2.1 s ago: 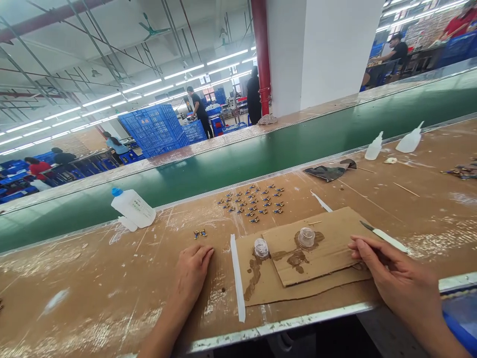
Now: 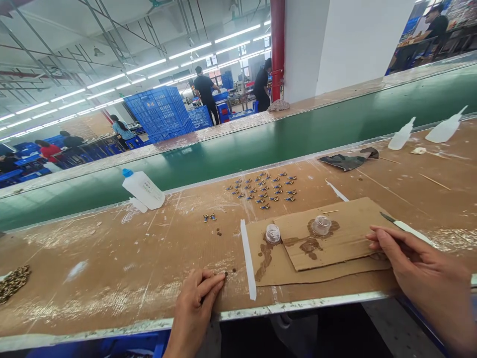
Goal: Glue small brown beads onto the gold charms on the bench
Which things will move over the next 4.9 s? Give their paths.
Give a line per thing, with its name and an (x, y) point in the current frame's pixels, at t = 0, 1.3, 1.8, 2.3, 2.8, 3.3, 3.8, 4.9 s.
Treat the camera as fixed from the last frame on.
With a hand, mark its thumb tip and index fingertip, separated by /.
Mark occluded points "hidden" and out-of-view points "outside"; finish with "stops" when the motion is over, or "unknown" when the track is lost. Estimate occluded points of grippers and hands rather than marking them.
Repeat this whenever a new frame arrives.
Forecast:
gold and blue charm: hidden hidden hidden (267, 209) (287, 213) (327, 212) (339, 213) (225, 266)
right hand: (380, 236)/(375, 230) (384, 220)/(365, 221) (390, 221)/(371, 220) (398, 227)/(380, 222) (403, 228)/(389, 223) (404, 227)/(389, 222) (408, 226)/(390, 221) (400, 233)/(391, 228)

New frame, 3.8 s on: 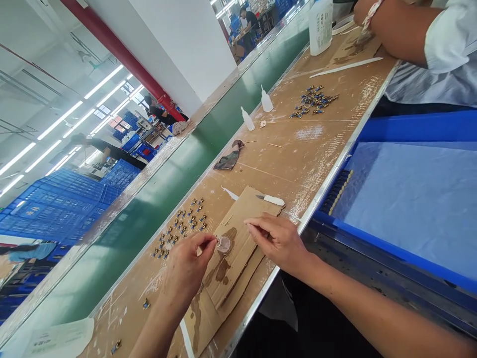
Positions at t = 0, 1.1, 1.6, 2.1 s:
gold and blue charm: (218, 242) outside outside outside
left hand: (214, 240)/(217, 246) outside outside outside

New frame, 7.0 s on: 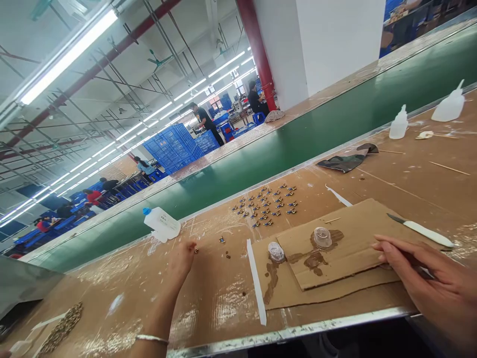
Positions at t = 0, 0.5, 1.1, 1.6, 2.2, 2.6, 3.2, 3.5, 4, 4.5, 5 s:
gold and blue charm: (196, 249) (228, 242) (308, 225) (351, 222) (353, 224) (295, 252) (245, 290) (246, 290) (247, 290) (251, 287) (252, 286)
left hand: (200, 246)/(197, 246) (198, 244)/(197, 247) (297, 229)/(286, 227) (329, 221)/(322, 228) (331, 222)/(326, 230) (286, 257)/(270, 254) (243, 293)/(235, 294) (242, 293)/(236, 295) (245, 291)/(238, 294) (248, 289)/(242, 295) (248, 292)/(243, 297)
right hand: (382, 248)/(379, 239) (385, 246)/(378, 239) (403, 238)/(384, 232) (409, 238)/(389, 229) (406, 239)/(391, 230) (407, 242)/(395, 234) (393, 247)/(386, 240) (394, 245)/(386, 236) (395, 247)/(386, 238) (395, 246)/(386, 236) (406, 259)/(398, 242)

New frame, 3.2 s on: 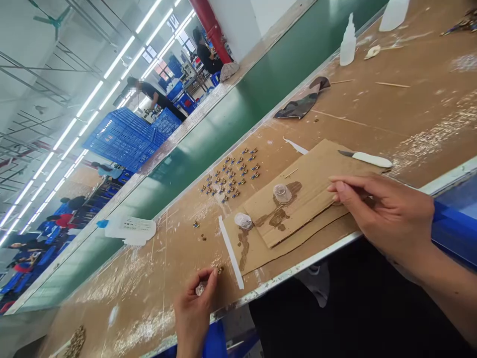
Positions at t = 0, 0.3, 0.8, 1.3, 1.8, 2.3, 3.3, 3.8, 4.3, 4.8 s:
gold and blue charm: (218, 270) (220, 269) (220, 269) (222, 266) (221, 266) (253, 308) (258, 326) (263, 337) (259, 325) (260, 328)
left hand: (217, 273)/(214, 274) (217, 273)/(215, 274) (219, 270)/(216, 273) (221, 268)/(219, 273) (220, 272)/(219, 276) (245, 319)/(250, 318) (248, 333)/(261, 342) unknown
right hand: (338, 188)/(332, 182) (338, 186)/(332, 179) (340, 187)/(332, 181) (340, 187)/(332, 179) (348, 197)/(340, 183) (271, 304)/(260, 305) (272, 323)/(264, 322) stops

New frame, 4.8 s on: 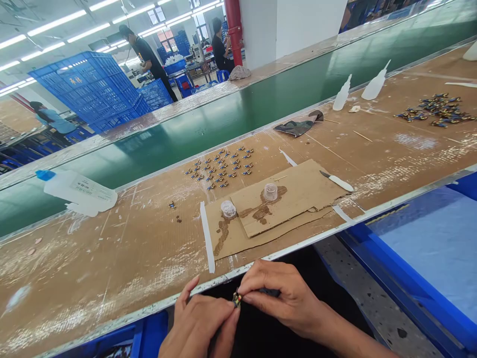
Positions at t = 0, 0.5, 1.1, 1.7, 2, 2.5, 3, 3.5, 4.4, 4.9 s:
gold and blue charm: (237, 299) (235, 302) (193, 205) (176, 184) hidden hidden hidden hidden hidden hidden
left hand: (227, 310)/(234, 315) (224, 308)/(231, 319) (192, 211)/(191, 214) (177, 181)/(174, 188) (131, 202)/(137, 210) (166, 208)/(169, 205) (166, 214)/(171, 215) (176, 222)/(180, 229) (163, 213)/(168, 211) (165, 212)/(167, 215)
right hand: (245, 300)/(239, 298) (244, 304)/(238, 302) (312, 213)/(305, 208) (321, 183)/(315, 179) (323, 184)/(319, 183) (320, 186)/(318, 186) (320, 185)/(319, 184) (321, 184)/(319, 184) stops

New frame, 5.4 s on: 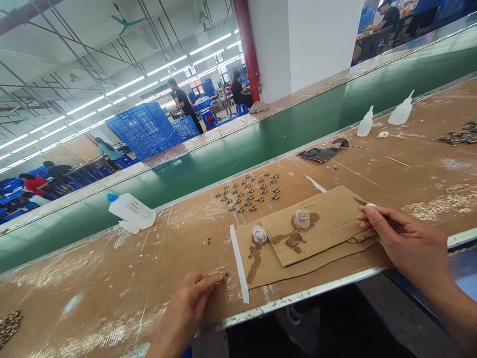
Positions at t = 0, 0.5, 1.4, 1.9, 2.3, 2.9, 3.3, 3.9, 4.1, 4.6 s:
gold and blue charm: hidden hidden (249, 247) (301, 213) (312, 205) (312, 206) (257, 238) (233, 269) stops
small brown bead: (226, 274) (228, 273) hidden hidden hidden hidden hidden (234, 269) stops
left hand: (213, 287)/(223, 281) (218, 282)/(227, 275) (250, 250)/(243, 250) (303, 213)/(292, 215) (314, 204)/(305, 210) (313, 204)/(306, 210) (262, 242)/(246, 241) (237, 269)/(227, 273) stops
right hand: (365, 213)/(361, 211) (365, 213)/(361, 211) (374, 208)/(364, 209) (385, 203)/(370, 207) (388, 202)/(370, 205) (391, 203)/(373, 206) (389, 207)/(375, 208) (381, 209)/(371, 210) stops

